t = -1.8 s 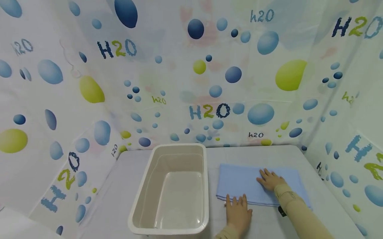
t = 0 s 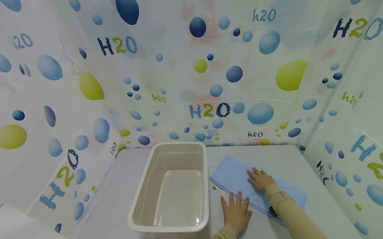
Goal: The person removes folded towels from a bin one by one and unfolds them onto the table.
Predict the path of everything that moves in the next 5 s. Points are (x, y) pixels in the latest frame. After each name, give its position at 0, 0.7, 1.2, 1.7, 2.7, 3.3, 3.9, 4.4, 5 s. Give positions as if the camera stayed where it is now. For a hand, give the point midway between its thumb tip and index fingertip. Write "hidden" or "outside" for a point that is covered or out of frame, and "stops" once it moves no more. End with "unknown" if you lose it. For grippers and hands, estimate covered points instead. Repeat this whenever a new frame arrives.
light blue towel: (258, 189) (258, 189) (255, 193) (250, 194) (248, 194) stops
left hand: (246, 204) (243, 203) (235, 199) (229, 193) (242, 198) (237, 199) (233, 200) (230, 199) (227, 198)
right hand: (244, 175) (245, 175) (249, 176) (252, 182) (243, 181) (242, 181) (243, 184) (242, 184) (222, 181)

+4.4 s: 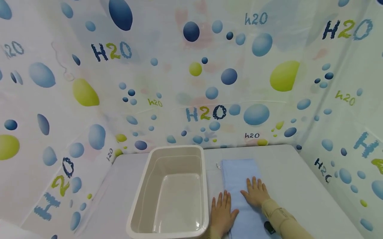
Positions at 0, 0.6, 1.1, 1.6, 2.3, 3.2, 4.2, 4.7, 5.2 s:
light blue towel: (246, 197) (245, 197) (245, 197) (246, 197) (246, 197) (248, 197) (252, 198) (260, 198) (266, 198)
left hand: (229, 201) (226, 200) (222, 199) (221, 199) (222, 199) stops
right hand: (241, 186) (220, 183) (220, 186) (224, 188) (232, 187) (246, 187) (264, 186) (277, 188) (288, 188)

